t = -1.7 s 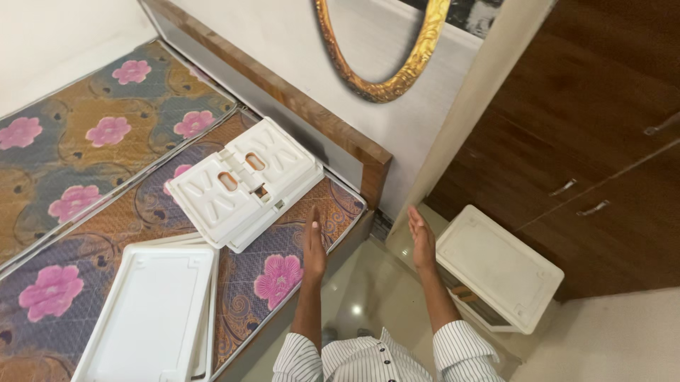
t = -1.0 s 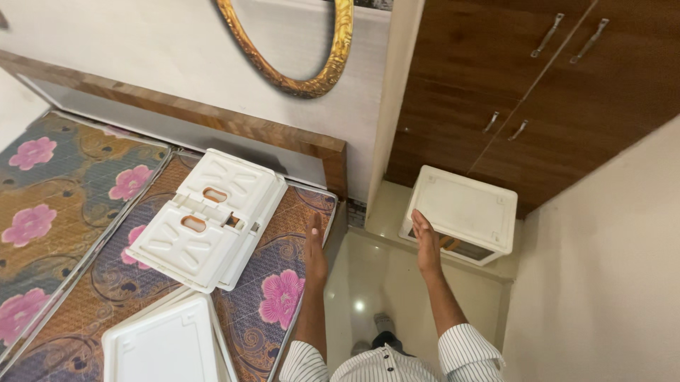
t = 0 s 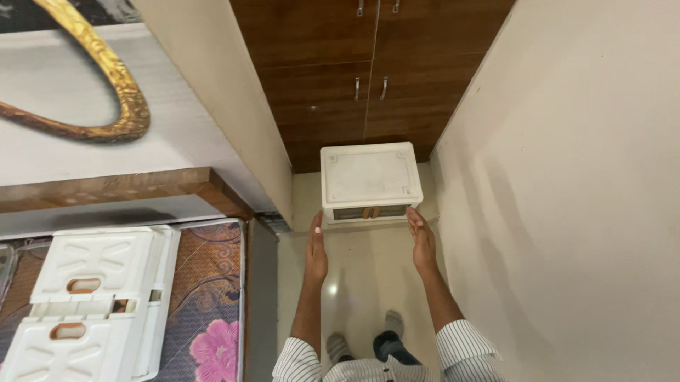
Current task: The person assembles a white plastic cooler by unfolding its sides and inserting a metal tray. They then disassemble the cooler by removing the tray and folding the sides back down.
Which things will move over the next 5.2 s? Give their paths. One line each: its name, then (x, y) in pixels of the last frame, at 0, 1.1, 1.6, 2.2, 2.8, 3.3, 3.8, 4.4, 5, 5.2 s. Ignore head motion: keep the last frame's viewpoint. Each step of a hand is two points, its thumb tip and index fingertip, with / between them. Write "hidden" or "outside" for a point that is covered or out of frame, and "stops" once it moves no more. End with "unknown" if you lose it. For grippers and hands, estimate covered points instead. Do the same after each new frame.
white plastic storage box with doors: (370, 206) (370, 206) (370, 206) (370, 206) (379, 204) (375, 204) (374, 211) (374, 220) (377, 231) (376, 233)
white plastic box lid: (370, 175) (370, 175) (370, 175) (370, 175) (378, 175) (374, 179) (372, 187) (372, 193) stops
left hand: (317, 228)/(319, 215) (346, 186)/(347, 179) (348, 179)/(351, 174) (350, 190)/(342, 181) (328, 197)/(319, 191) (324, 202)/(315, 199) (317, 211)/(311, 207) (315, 220)/(311, 216) (307, 236)/(303, 231) (301, 241)/(297, 236)
right hand: (421, 222)/(412, 210) (427, 191)/(419, 185) (406, 186)/(401, 181) (410, 192)/(418, 185) (434, 192)/(445, 188) (431, 201)/(440, 198) (433, 207)/(442, 203) (440, 213)/(448, 209) (452, 221)/(459, 217) (455, 224)/(462, 220)

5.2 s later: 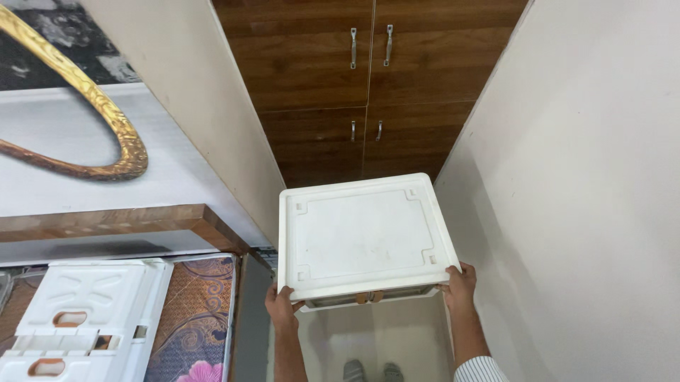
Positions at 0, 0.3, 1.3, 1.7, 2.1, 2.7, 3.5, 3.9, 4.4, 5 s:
white plastic storage box with doors: (368, 272) (364, 292) (344, 381) outside outside outside outside outside outside outside
white plastic box lid: (364, 233) (357, 249) (318, 330) (246, 372) outside outside outside outside outside outside
left hand: (289, 288)/(284, 281) (277, 312)/(273, 304) outside outside outside outside outside outside outside outside
right hand: (448, 266)/(455, 261) (449, 276)/(455, 270) (424, 303)/(428, 291) (369, 323)/(368, 307) (312, 339)/(315, 323) (199, 312)/(202, 299) (90, 292)/(96, 280) (95, 290)/(101, 278) (84, 302)/(90, 283) (92, 345)/(91, 332)

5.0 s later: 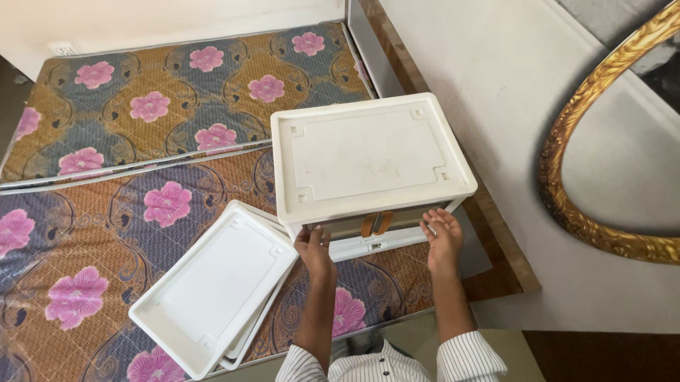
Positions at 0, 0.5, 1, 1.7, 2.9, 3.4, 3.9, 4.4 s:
white plastic box lid: (367, 157) (367, 157) (372, 154) (372, 154) (374, 151) (373, 153) (378, 137) (376, 148)
left hand: (317, 227)/(308, 229) (333, 225)/(323, 223) (328, 220)/(322, 217) (308, 208)/(301, 198) (312, 206)/(306, 202) (315, 209)/(308, 212) (320, 201)/(313, 199) (321, 215)/(312, 208)
right hand: (433, 220)/(438, 211) (435, 212)/(433, 203) (449, 204)/(449, 198) (457, 182)/(461, 171) stops

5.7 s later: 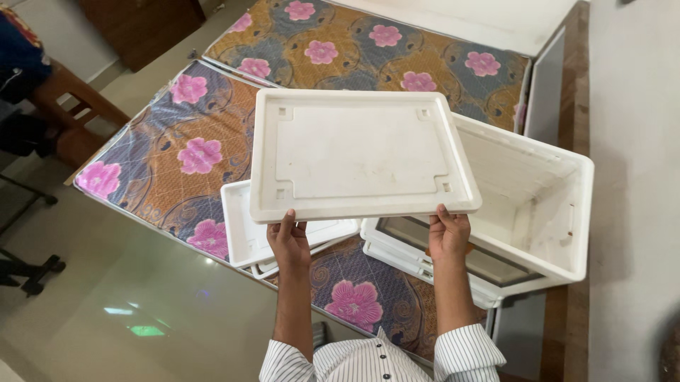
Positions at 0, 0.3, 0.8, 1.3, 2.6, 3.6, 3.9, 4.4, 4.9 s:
white plastic box lid: (359, 153) (310, 149) (273, 154) (285, 189) (284, 206) stops
left hand: (290, 211)/(283, 203) (242, 210)/(235, 202) (210, 212)/(202, 205) (237, 228)/(228, 222) (260, 206)/(253, 197) (386, 223)/(382, 209) (419, 236)/(418, 223) (435, 233)/(435, 221) (440, 229)/(442, 212)
right hand: (440, 205)/(451, 195) (385, 190)/(398, 176) (341, 180)/(351, 167) (336, 199)/(342, 191) (345, 196)/(345, 188) (500, 269)/(497, 253) (528, 285)/(525, 269) (506, 272)/(518, 261) (500, 256)/(505, 244)

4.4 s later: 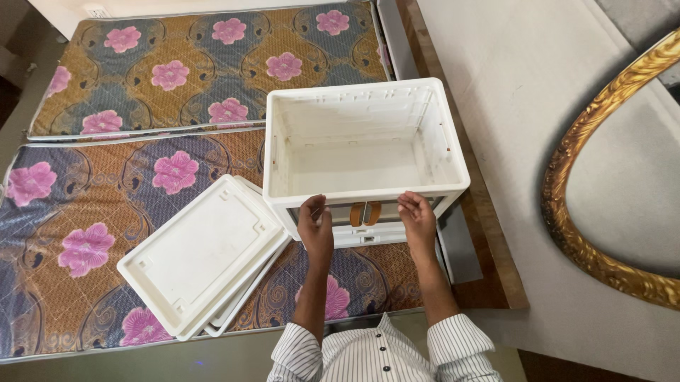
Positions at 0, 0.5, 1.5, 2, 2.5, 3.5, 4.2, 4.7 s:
left hand: (326, 208)/(321, 198) (328, 202)/(321, 187) (326, 200)/(324, 191) (324, 195)/(326, 188) (326, 187)/(328, 180) (274, 185)/(256, 174) (263, 186)/(258, 170) (263, 182)/(258, 168)
right hand: (399, 208)/(404, 193) (386, 198)/(385, 186) (385, 193)/(383, 185) (385, 189)/(384, 180) (386, 188)/(387, 181) (442, 175)/(456, 165) (452, 179)/(456, 164) (452, 178)/(455, 164)

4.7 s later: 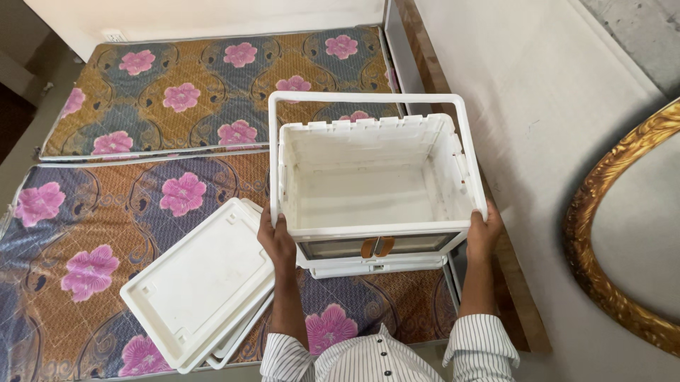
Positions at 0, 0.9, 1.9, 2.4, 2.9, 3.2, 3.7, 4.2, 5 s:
white rectangular rim frame: (375, 162) (372, 166) (380, 171) (376, 176) (368, 182) (357, 181) (296, 184) (212, 199) (119, 235)
left hand: (280, 217)/(275, 202) (284, 227)/(269, 202) (328, 219)/(323, 204) (335, 226)/(337, 219) (336, 243)/(338, 238) (329, 247)/(330, 242) (273, 254)/(274, 251) (200, 278)/(200, 274) (129, 314)/(127, 314)
right hand: (475, 212)/(478, 197) (475, 217)/(476, 198) (486, 204)/(487, 195) (456, 217)/(452, 210) (429, 221)/(427, 220) (421, 221)/(419, 219) (368, 227)/(367, 223) (295, 232)/(295, 228) (218, 240)/(218, 237)

